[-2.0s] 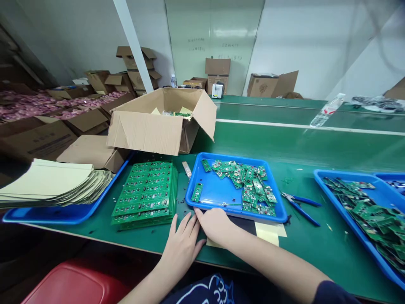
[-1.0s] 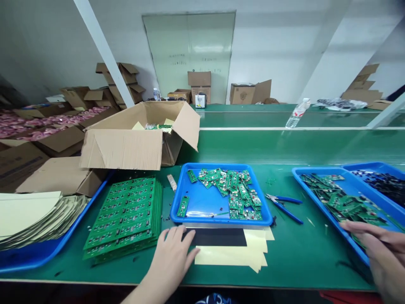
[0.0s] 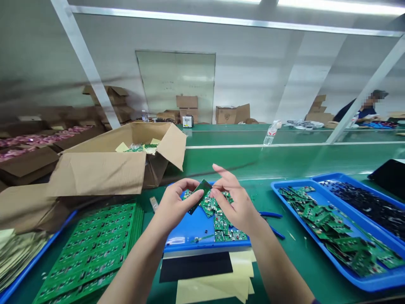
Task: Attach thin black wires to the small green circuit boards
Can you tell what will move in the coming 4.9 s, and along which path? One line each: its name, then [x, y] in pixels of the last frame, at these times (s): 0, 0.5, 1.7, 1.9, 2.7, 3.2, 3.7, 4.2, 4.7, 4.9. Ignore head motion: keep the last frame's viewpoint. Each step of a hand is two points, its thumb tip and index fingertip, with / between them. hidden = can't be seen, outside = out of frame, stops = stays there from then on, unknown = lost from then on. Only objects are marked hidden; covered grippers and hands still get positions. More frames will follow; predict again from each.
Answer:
small green circuit board: [199, 195] [202, 202] [204, 206] [203, 203] [207, 208] [197, 181] [213, 190] [206, 187] [203, 183] [198, 177]
thin black strip: hidden hidden hidden hidden [224, 212] [205, 178] [218, 177] [215, 177] [221, 179] [215, 184]
left hand: [202, 190]/[198, 189] [207, 190]/[209, 193] [208, 189]/[208, 198] [204, 186]/[203, 196] [212, 192]/[208, 203] [197, 183]/[198, 185] [212, 194]/[214, 191] [209, 191]/[208, 183] [205, 187]/[202, 182] [199, 183]/[195, 177]
right hand: [216, 193]/[212, 167] [214, 193]/[205, 173] [215, 193]/[202, 174] [218, 190]/[217, 164] [220, 185]/[215, 184] [293, 173]/[280, 178] [219, 187]/[218, 188] [214, 193]/[212, 190] [211, 192]/[206, 189] [212, 200]/[202, 194]

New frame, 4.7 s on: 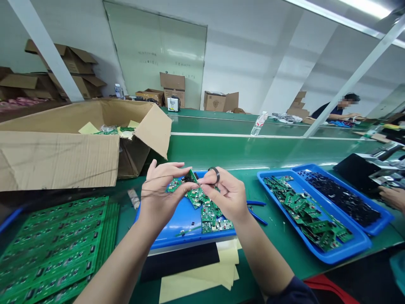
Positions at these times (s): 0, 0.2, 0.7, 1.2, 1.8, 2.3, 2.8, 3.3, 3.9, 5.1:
small green circuit board: [192, 177] [186, 170] [195, 182] [196, 182] [198, 182] [204, 188] [201, 204] [196, 210] [193, 182] [197, 180]
thin black strip: [215, 173] [206, 178] [204, 186] [206, 192] [205, 186] [205, 188] [205, 190] [205, 192] hidden [209, 200]
left hand: [194, 182]/[191, 176] [187, 177]/[183, 170] [199, 190]/[196, 178] [197, 185]/[192, 180] [202, 189]/[197, 181] [207, 190]/[207, 181] [207, 196]/[209, 194] [205, 199]/[207, 198] [190, 185]/[197, 179] [196, 185]/[197, 176]
right hand: [202, 188]/[197, 185] [203, 197]/[191, 190] [216, 177]/[208, 177] [203, 191]/[204, 187] [202, 187]/[204, 185] [210, 181]/[208, 186] [215, 179]/[210, 186] [214, 186]/[204, 188] [289, 173]/[289, 147] [203, 186]/[205, 188]

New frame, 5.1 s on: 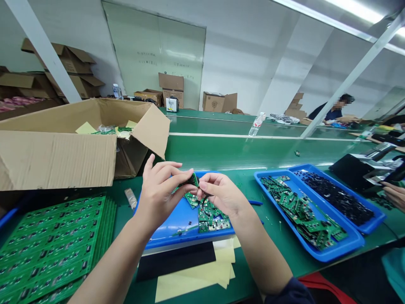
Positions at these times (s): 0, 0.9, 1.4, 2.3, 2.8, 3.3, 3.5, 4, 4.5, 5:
small green circuit board: [193, 180] [188, 192] [193, 198] hidden hidden hidden hidden hidden hidden hidden
small green circuit board: hidden hidden hidden hidden [184, 188] [182, 181] [185, 190] [183, 200] [182, 206] [183, 193]
thin black strip: [205, 199] [229, 127] [205, 146] [204, 169] [204, 179] [197, 173] [195, 174] [193, 175] [196, 178] [194, 178]
left hand: [192, 184]/[194, 176] [189, 177]/[189, 193] [198, 178]/[195, 194] [178, 190]/[183, 186] [182, 193]/[184, 190] [186, 179]/[187, 173] [189, 179]/[187, 175] [191, 185]/[192, 178] [192, 189]/[196, 182] [188, 183]/[190, 173]
right hand: [199, 185]/[201, 187] [217, 175]/[245, 138] [200, 183]/[231, 143] [290, 179]/[303, 170] [206, 165]/[203, 163] [198, 174]/[190, 168] [198, 177]/[187, 171] [197, 179]/[188, 173] [199, 182]/[197, 169] [200, 182]/[197, 185]

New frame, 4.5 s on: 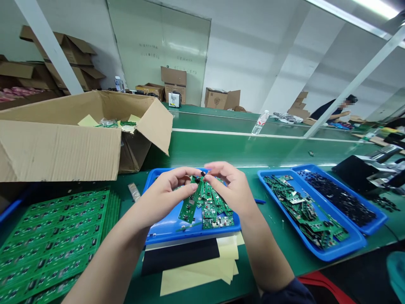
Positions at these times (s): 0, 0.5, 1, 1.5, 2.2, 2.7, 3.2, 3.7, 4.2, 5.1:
small green circuit board: [190, 202] [191, 189] [194, 194] [193, 195] [193, 196] [199, 177] [201, 185] [192, 173] [188, 169] [185, 167]
thin black strip: [203, 174] [202, 174] [200, 175] [201, 175] [206, 169] [210, 166] [211, 167] [203, 162] [205, 188] [213, 201]
left hand: [201, 186]/[204, 178] [197, 179]/[197, 169] [199, 180]/[198, 190] [198, 179]/[197, 192] [197, 177]/[191, 195] [198, 180]/[204, 182] [201, 192]/[205, 182] [197, 179]/[197, 171] [190, 174]/[192, 164] [182, 171]/[189, 167]
right hand: [206, 178]/[204, 165] [209, 179]/[205, 181] [206, 179]/[202, 182] [205, 179]/[201, 182] [211, 174]/[203, 171] [207, 175]/[204, 177] [208, 181]/[210, 182] [206, 183]/[203, 177] [332, 227]/[274, 211] [250, 206]/[215, 165]

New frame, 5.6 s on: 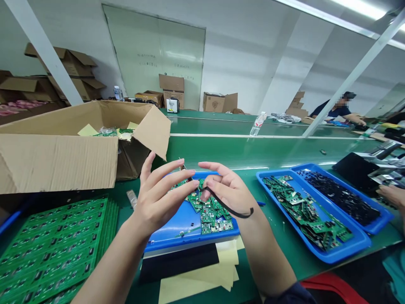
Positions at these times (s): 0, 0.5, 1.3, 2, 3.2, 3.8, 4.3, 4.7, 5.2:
small green circuit board: [185, 171] [189, 173] [191, 178] [195, 175] [193, 194] [198, 181] [200, 193] [196, 198] [191, 181]
thin black strip: [228, 208] [226, 206] [216, 207] [199, 181] hidden [200, 179] [201, 183] [202, 186] [205, 190]
left hand: [187, 188]/[199, 188] [188, 185]/[200, 183] [191, 184]/[190, 177] [197, 182]/[195, 175] [198, 186]/[199, 188] [200, 181]/[198, 171] [203, 187]/[204, 181] [202, 194]/[204, 189] [189, 185]/[195, 175]
right hand: [206, 184]/[199, 168] [210, 181]/[205, 168] [197, 183]/[199, 184] [200, 178]/[198, 181] [208, 176]/[204, 176] [202, 186]/[204, 187] [213, 174]/[210, 178] [214, 181]/[202, 178] [219, 211]/[199, 178]

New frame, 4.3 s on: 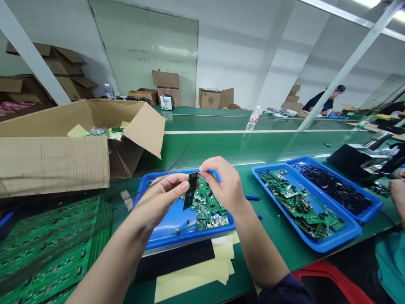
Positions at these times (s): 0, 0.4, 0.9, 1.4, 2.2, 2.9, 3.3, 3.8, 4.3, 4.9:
small green circuit board: [190, 192] [186, 197] [182, 180] [179, 180] [186, 180] [179, 172] [184, 178] [185, 182] [183, 176] [184, 176]
thin black strip: [191, 182] [192, 185] [195, 189] [198, 193] [204, 200] [195, 183] [197, 189] [200, 196] [203, 204] [201, 205]
left hand: [192, 186]/[195, 180] [191, 193]/[195, 188] [179, 184]/[185, 174] [178, 189]/[195, 185] [183, 184]/[187, 175] [175, 177]/[181, 169] [179, 182]/[187, 175] [182, 185]/[189, 176] [179, 179]/[184, 170] [180, 180]/[184, 171]
right hand: [203, 172]/[200, 176] [204, 180]/[191, 177] [208, 210]/[189, 177] [202, 183]/[186, 176] [196, 182]/[189, 168] [187, 183]/[184, 186] [193, 181]/[190, 184] [225, 150]/[196, 163] [191, 180]/[190, 178] [189, 181]/[192, 182]

